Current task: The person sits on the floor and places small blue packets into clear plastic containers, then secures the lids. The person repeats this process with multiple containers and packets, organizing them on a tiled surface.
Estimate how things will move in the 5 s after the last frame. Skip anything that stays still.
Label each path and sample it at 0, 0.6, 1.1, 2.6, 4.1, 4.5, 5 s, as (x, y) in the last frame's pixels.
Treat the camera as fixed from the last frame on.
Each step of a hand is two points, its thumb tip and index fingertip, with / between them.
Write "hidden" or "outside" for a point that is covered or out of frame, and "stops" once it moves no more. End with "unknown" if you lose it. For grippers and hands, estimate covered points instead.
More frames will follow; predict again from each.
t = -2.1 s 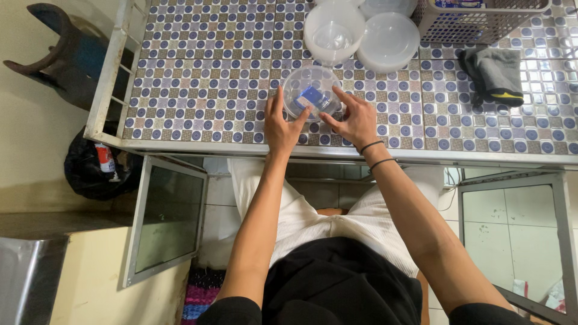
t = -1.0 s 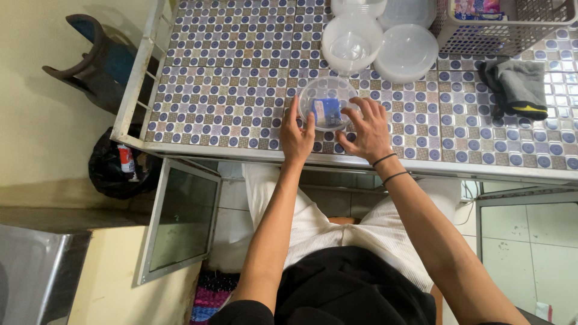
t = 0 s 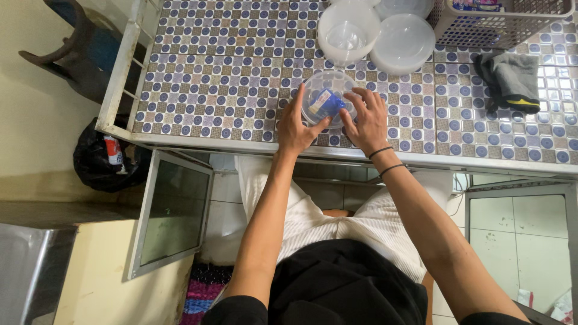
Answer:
round lidded clear container with blue packet: (330, 99) (316, 95) (260, 73) (186, 2) outside stops
left hand: (331, 120)/(301, 84) (323, 122)/(283, 82) (254, 96)/(228, 77) (198, 36)/(161, 24) (233, 63)/(219, 45) (292, 83)/(280, 62) (323, 52)/(297, 37)
right hand: (341, 110)/(345, 95) (335, 103)/(342, 91) (283, 92)/(282, 84) (208, 32)/(207, 18) (244, 72)/(237, 54) (297, 92)/(289, 77) (357, 49)/(368, 41)

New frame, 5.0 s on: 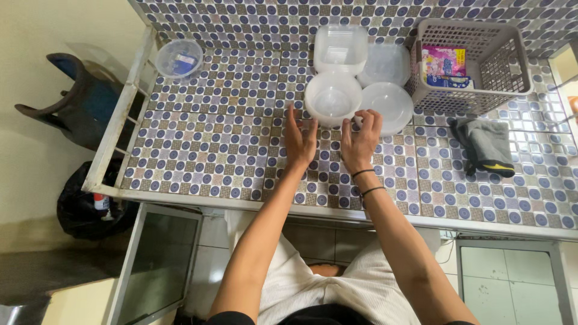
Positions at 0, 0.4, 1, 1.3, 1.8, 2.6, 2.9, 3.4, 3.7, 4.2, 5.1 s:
empty round clear plastic container: (333, 97) (333, 97) (333, 97) (332, 93) (330, 93) (334, 91) (350, 124) (337, 151) (339, 153) (341, 142) (341, 142)
left hand: (316, 122)/(291, 106) (322, 122)/(301, 100) (325, 122)/(301, 98) (326, 124)/(301, 99) (326, 126)/(305, 98) (324, 123)/(302, 99) (314, 120)/(301, 110) (313, 134)/(314, 141) (316, 141)/(316, 141) (317, 142)/(317, 144) (317, 134)/(315, 132)
right hand: (348, 121)/(358, 114) (340, 123)/(344, 111) (329, 121)/(331, 111) (325, 116)/(326, 112) (326, 102)/(335, 105) (343, 110)/(351, 105) (345, 157)/(358, 149) (336, 175)/(357, 166) (349, 162)/(359, 156) (361, 151)/(370, 143) (392, 140)/(392, 139)

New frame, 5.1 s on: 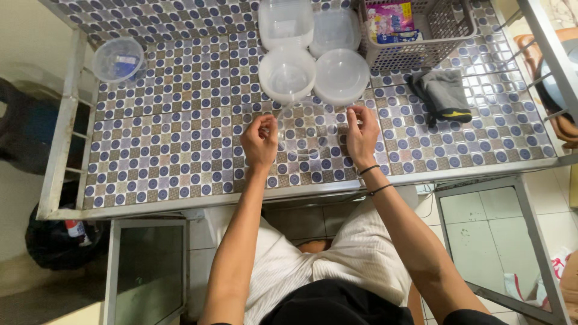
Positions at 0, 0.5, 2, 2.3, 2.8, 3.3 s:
dark blue packet: (397, 37) (397, 37) (400, 27) (397, 26) (402, 19) outside
left hand: (275, 119)/(274, 116) (324, 72)/(317, 67) (375, 73)/(380, 33) (377, 74)/(379, 33) (377, 78)/(378, 33) (386, 78)/(382, 22)
right hand: (350, 110)/(350, 109) (396, 37)/(401, 39) (405, 31)/(410, 20) (403, 30)/(408, 26) (412, 16)/(420, 18) outside/(435, 0)

